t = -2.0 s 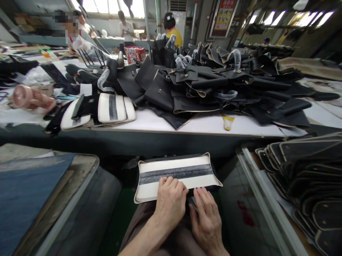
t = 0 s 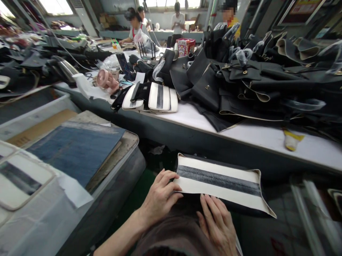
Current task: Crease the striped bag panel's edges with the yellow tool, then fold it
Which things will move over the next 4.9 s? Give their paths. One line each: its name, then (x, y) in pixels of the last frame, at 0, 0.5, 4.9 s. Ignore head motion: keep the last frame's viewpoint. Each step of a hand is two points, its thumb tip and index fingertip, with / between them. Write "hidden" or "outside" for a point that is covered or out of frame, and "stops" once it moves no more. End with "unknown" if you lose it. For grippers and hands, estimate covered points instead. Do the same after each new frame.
white and black striped bag panel: (219, 181) (217, 181) (236, 181)
yellow scraper tool: (292, 139) (292, 139) (288, 132)
left hand: (180, 193)/(181, 191) (179, 191)/(179, 191) (269, 208)/(269, 208)
right hand: (202, 211)/(202, 199) (191, 208)/(188, 197) (283, 135)/(290, 135)

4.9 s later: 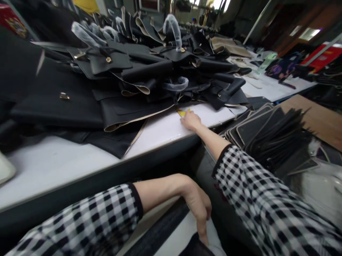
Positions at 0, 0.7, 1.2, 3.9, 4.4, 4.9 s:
white and black striped bag panel: (163, 231) (149, 247) (154, 241) (162, 234) (160, 235) (157, 239)
yellow scraper tool: (183, 114) (225, 245) (213, 247) hidden hidden hidden
left hand: (201, 243)/(201, 231) (201, 236)/(206, 231) (203, 233)/(207, 229) (177, 192)/(179, 189) (175, 190)/(171, 203) (177, 194)/(171, 202)
right hand: (181, 120)/(185, 116) (219, 234)/(228, 246) (207, 231)/(209, 243) unknown

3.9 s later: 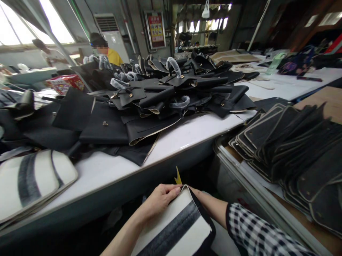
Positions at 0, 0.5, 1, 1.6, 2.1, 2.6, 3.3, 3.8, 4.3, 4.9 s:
white and black striped bag panel: (174, 229) (173, 231) (170, 234) (165, 237) (163, 241) (163, 244) outside outside outside outside
yellow scraper tool: hidden hidden hidden (194, 182) (193, 185) (194, 189) (179, 183) (101, 249) outside outside
left hand: (182, 189)/(187, 190) (181, 189)/(181, 203) (183, 192)/(180, 201) (184, 195)/(177, 174) (182, 193)/(181, 195) (182, 191)/(180, 196) (97, 223)/(111, 224) unknown

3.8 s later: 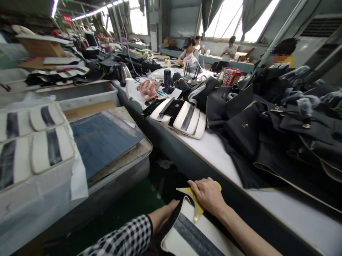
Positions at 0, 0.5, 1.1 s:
white and black striped bag panel: (203, 246) (193, 235) (193, 237)
right hand: (190, 181)/(196, 194) (178, 182)/(188, 189) (178, 184)/(188, 191)

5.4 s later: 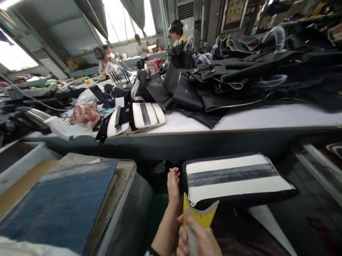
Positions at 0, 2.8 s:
yellow scraper tool: (198, 219) (289, 109)
right hand: (190, 209)/(178, 220) (282, 115)/(285, 115)

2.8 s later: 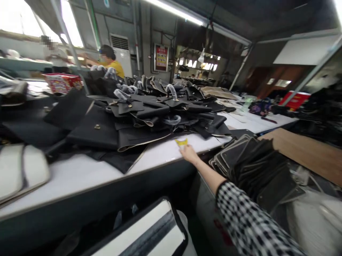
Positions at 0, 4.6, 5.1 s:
white and black striped bag panel: (145, 236) (117, 244) (115, 243)
yellow scraper tool: (183, 144) (167, 149) (167, 149)
right hand: (179, 150)/(182, 149) (160, 199)/(159, 200) (165, 200)/(162, 195)

